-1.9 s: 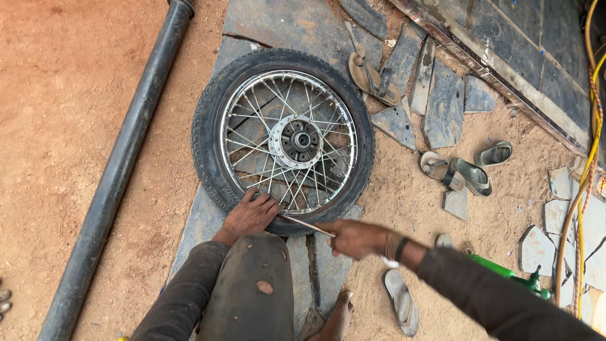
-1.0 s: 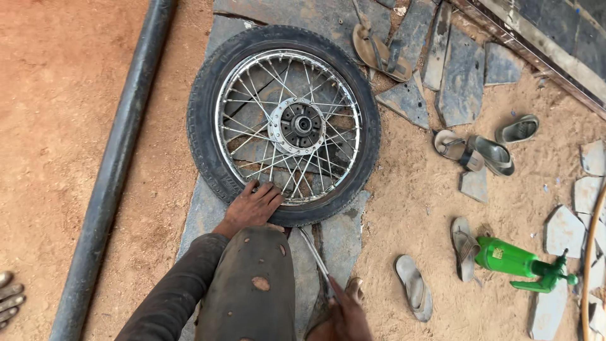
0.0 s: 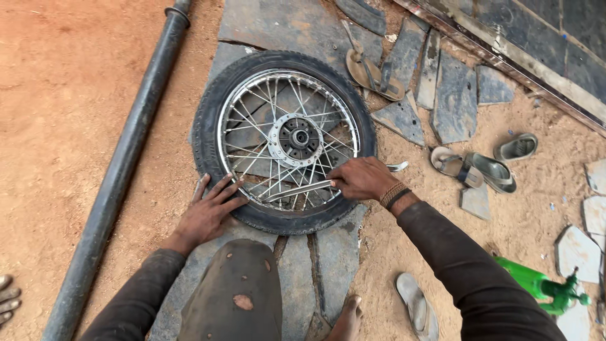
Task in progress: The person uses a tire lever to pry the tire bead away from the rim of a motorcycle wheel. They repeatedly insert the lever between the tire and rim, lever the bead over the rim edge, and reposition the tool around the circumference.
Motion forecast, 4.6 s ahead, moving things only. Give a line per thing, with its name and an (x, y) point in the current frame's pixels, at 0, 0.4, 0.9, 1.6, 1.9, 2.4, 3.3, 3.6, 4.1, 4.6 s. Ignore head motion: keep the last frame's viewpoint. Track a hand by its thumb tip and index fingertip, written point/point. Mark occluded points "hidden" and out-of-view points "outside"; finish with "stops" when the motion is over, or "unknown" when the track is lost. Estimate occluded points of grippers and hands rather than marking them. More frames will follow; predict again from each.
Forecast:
metal tire lever: (333, 183) (326, 164) (305, 155) (291, 146) (288, 144) (303, 157) (313, 153) (300, 150) (294, 141) (317, 190)
left hand: (239, 225)/(249, 199) (236, 222)/(254, 202) (231, 219)/(253, 200) (238, 225)/(257, 203) (237, 223)/(253, 206) (248, 225)/(256, 207) (252, 217)/(262, 203) (248, 218)/(262, 205) (244, 216)/(263, 202) (255, 220)/(264, 206)
right hand: (336, 182)/(332, 179) (323, 169)/(324, 166) (303, 159)/(307, 151) (288, 155)/(290, 145) (285, 154)/(285, 147) (292, 167)/(297, 174) (308, 158)/(310, 154) (297, 156)/(297, 150) (293, 150)/(291, 147) (302, 199)/(304, 190)

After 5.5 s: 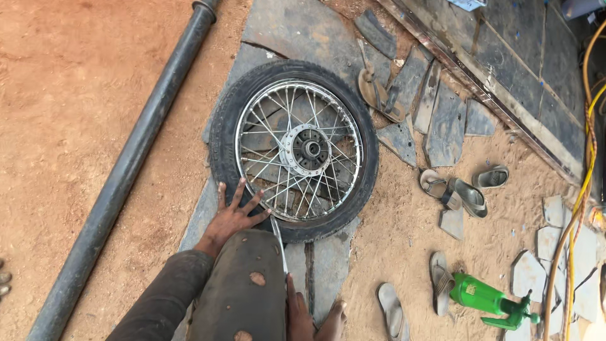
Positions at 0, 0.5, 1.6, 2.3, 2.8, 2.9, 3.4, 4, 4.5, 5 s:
metal tire lever: (287, 275) (350, 277) (334, 179) (325, 169) (321, 160) (319, 160) (299, 158) (297, 156) (308, 155) (317, 165)
left hand: (250, 227)/(268, 214) (254, 235)/(272, 217) (255, 226)/(244, 175) (251, 227)/(238, 181) (251, 229)/(238, 180) (252, 228)/(238, 179) (252, 226)/(238, 179) (253, 226)/(240, 180) (251, 224)/(252, 184) (253, 224)/(251, 190)
right hand: (285, 304)/(294, 278) (357, 283)/(344, 267) (330, 183)/(331, 180) (320, 173)/(324, 170) (315, 165)/(318, 159) (312, 165)/(314, 160) (297, 160)/(300, 152) (294, 161)/(295, 154) (303, 162)/(306, 158) (313, 168)/(317, 162)

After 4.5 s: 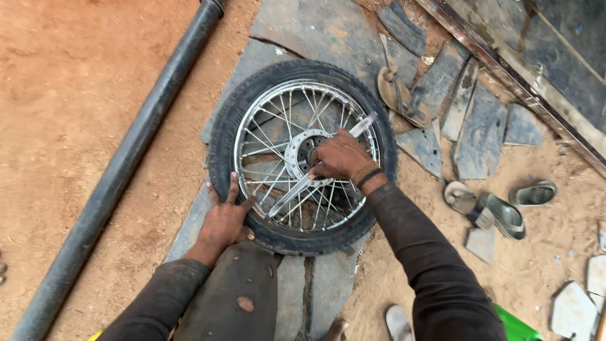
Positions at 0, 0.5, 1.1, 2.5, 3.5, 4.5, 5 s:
metal tire lever: (320, 168) (330, 178) (319, 172) (290, 304) (361, 244) (332, 191) (299, 164)
left hand: (251, 237)/(257, 194) (254, 238)/(255, 200) (254, 237)/(256, 198) (256, 237)/(261, 195) (232, 221)/(251, 180) (243, 231)/(224, 165) (241, 233)/(225, 169)
right hand: (313, 174)/(317, 169) (325, 182)/(330, 175) (312, 178)/(317, 171) (296, 317)/(304, 290) (359, 242)/(363, 242) (330, 193)/(338, 188) (296, 169)/(301, 155)

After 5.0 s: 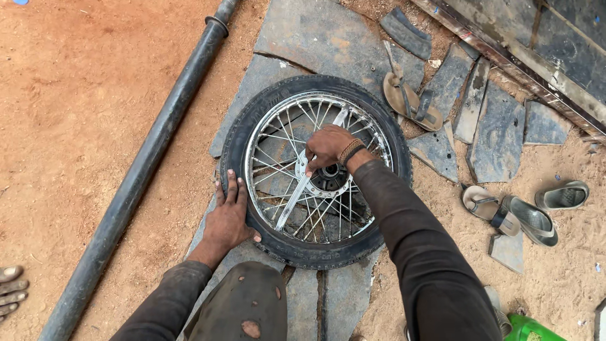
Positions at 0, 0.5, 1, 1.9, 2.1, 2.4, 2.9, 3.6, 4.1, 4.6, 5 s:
metal tire lever: (312, 170) (318, 171) (351, 254) (368, 225) (359, 197) (333, 180) (340, 186) (349, 254) (303, 297) (332, 301) (353, 259)
left hand: (257, 240)/(240, 178) (259, 240)/(243, 177) (262, 239)/(246, 177) (266, 236)/(247, 175) (264, 236)/(247, 176) (264, 235)/(246, 174) (264, 237)/(248, 178) (267, 237)/(252, 177) (267, 236)/(250, 179) (268, 235)/(251, 179) (250, 206)/(258, 149)
right hand: (309, 175)/(314, 160) (311, 180)/(317, 168) (344, 257)/(339, 239) (373, 229)/(360, 223) (362, 199)/(351, 199) (332, 186)/(341, 178) (331, 199)/(346, 196) (354, 273)/(335, 242) (299, 325)/(307, 283) (332, 312)/(332, 288) (345, 261)/(352, 243)

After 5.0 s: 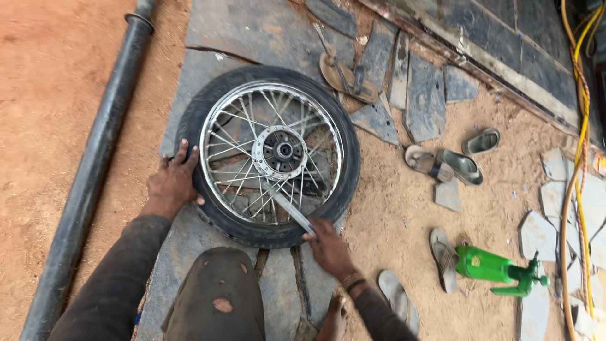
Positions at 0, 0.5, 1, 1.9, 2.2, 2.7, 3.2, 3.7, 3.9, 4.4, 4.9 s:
metal tire lever: (311, 230) (291, 210) (292, 189) (262, 151) (259, 149) (259, 146) (260, 150) (271, 164) (272, 166) (287, 164) (279, 166)
left hand: (200, 205)/(196, 147) (221, 213)/(179, 165) (224, 218)/(183, 167) (219, 226)/(187, 170) (217, 224)/(210, 183) (229, 215)/(211, 187) (217, 201)/(212, 183) (226, 203)/(211, 186) (231, 204)/(205, 175) (227, 230)/(215, 187) (222, 217)/(228, 202)
right hand: (303, 234)/(307, 217) (298, 215)/(293, 209) (286, 188)/(289, 188) (250, 159)/(259, 148) (249, 157)/(258, 149) (244, 158)/(253, 150) (247, 158)/(254, 157) (257, 170)/(266, 168) (260, 178)/(265, 168) (274, 177)/(279, 164) (268, 179)/(271, 167)

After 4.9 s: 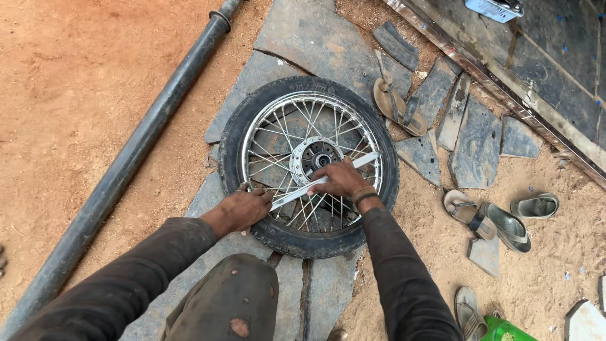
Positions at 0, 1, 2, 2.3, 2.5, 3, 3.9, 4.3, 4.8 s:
metal tire lever: (320, 183) (333, 196) (337, 216) (333, 220) (336, 232) (276, 275) (303, 282) (299, 285) (354, 260)
left hand: (255, 218)/(264, 205) (251, 228)/(271, 204) (250, 230)/(267, 209) (252, 230)/(268, 212) (253, 228)/(271, 211) (255, 235)/(277, 215) (257, 238)/(280, 198) (255, 238)/(275, 203) (258, 233)/(271, 214)
right hand: (307, 193)/(312, 181) (312, 207)/(313, 202) (308, 217)/(317, 217) (315, 218)/(309, 216) (317, 229)/(307, 219) (273, 272)/(275, 233) (295, 280)/(298, 253) (294, 292)/(297, 269) (354, 266)/(349, 255)

